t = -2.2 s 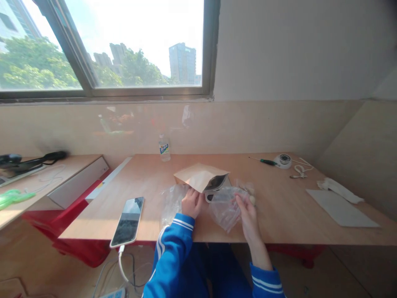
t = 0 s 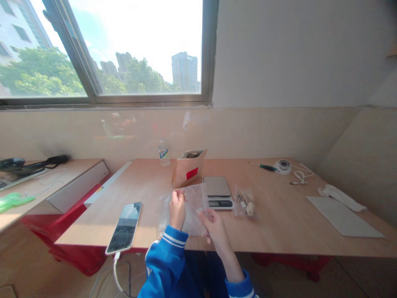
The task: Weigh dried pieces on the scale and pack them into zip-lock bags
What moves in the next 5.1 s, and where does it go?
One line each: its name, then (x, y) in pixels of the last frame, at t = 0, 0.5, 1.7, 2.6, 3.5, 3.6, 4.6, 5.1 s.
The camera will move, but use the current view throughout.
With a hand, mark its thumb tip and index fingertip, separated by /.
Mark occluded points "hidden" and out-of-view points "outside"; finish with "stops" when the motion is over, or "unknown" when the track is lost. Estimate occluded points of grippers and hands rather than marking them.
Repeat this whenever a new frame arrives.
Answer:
clear zip-lock bag: (193, 209) (169, 212) stops
clear zip-lock bag: (244, 203) (246, 200) (209, 202) (228, 206) (193, 195) (193, 195) (191, 192) (192, 192)
dark dried slices: hidden hidden hidden (229, 208) hidden hidden (192, 192) (196, 142)
left hand: (181, 191)/(183, 194) (169, 194)/(158, 185) (215, 209)/(217, 216) (199, 205)/(209, 216) (186, 191)/(195, 189) (186, 191)/(195, 188) (186, 192)/(193, 188) (185, 193)/(191, 192)
right hand: (201, 211)/(202, 215) (233, 213)/(237, 205) (217, 212)/(216, 216) (251, 202)/(249, 203) (200, 199)/(194, 192) (196, 198)/(192, 193) (192, 196)/(189, 189) (197, 145)/(196, 136)

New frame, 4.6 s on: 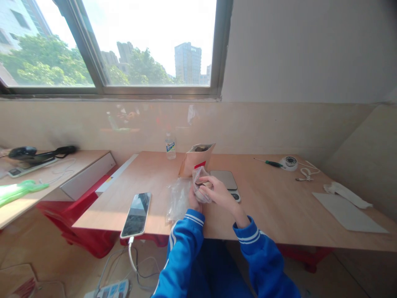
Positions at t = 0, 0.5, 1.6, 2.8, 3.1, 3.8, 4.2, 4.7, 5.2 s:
brown paper pouch with red label: (196, 159) (196, 159) (191, 167) (202, 172) stops
clear zip-lock bag: (201, 184) (201, 184) (201, 185) (194, 192) stops
dark dried slices: (202, 184) (208, 134) (197, 157) hidden hidden hidden hidden hidden hidden
round whitish dried piece: hidden hidden hidden hidden hidden (223, 160) (222, 176) hidden hidden
right hand: (202, 187)/(199, 181) (208, 138)/(207, 128) (200, 152)/(196, 150) (195, 196)/(197, 195) (198, 201)/(202, 201) (223, 166)/(220, 152) (227, 170)/(218, 161) (240, 181)/(234, 179) (233, 176)/(228, 179)

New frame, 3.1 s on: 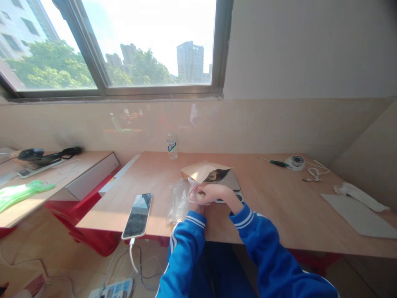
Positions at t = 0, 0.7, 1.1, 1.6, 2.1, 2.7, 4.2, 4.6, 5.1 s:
brown paper pouch with red label: (204, 173) (204, 173) (204, 173) (204, 173) (204, 173) (204, 173) (204, 173) (203, 171) (194, 162)
round whitish dried piece: hidden (224, 160) (223, 177) hidden hidden (257, 214) (216, 177) hidden hidden
right hand: (199, 203)/(203, 202) (224, 167)/(220, 153) (228, 171)/(219, 162) (243, 183)/(236, 180) (235, 177)/(230, 180) (252, 209)/(251, 204) (214, 180)/(214, 174) (214, 181)/(215, 167) (197, 172)/(198, 170)

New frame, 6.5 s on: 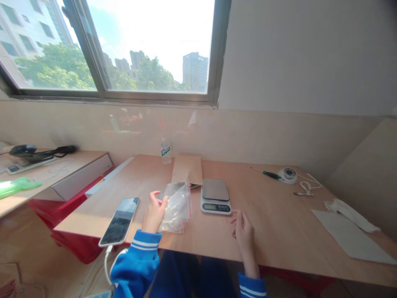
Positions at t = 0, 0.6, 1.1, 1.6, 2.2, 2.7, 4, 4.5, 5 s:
left hand: (169, 197)/(163, 195) (185, 205)/(183, 195) (184, 205)/(182, 195) (182, 205)/(180, 196) (187, 197)/(190, 197) (198, 204)/(206, 195) (197, 204)/(204, 197) (174, 205)/(177, 200) (188, 187)/(190, 189)
right hand: (239, 212)/(232, 213) (233, 214)/(227, 211) (226, 217)/(221, 207) (228, 216)/(228, 205) (231, 214)/(235, 204) (235, 216)/(234, 212) (238, 216)/(235, 211) unknown

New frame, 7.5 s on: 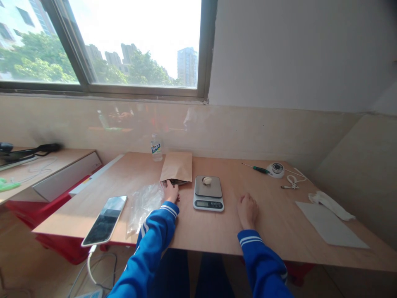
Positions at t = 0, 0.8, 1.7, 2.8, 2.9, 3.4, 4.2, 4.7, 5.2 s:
flat brown dried slices: hidden hidden (174, 184) (207, 188) stops
left hand: (176, 185)/(171, 181) (178, 181)/(175, 182) (182, 186)/(181, 188) (176, 186)/(177, 183) (177, 186)/(178, 182) (179, 186)/(177, 183) (181, 194)/(181, 184) (182, 191)/(180, 188) (182, 190)/(179, 190)

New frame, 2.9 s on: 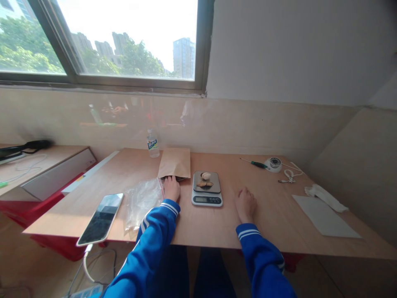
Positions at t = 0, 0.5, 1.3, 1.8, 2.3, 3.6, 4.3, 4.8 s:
pale round dried piece: hidden hidden hidden hidden (179, 184) (214, 183) stops
left hand: (174, 183)/(175, 178) (177, 182)/(175, 180) (179, 190)/(179, 180) (180, 187)/(177, 185) (180, 187)/(177, 187) (206, 175)/(207, 167) (174, 187)/(176, 184) (175, 180)/(173, 179)

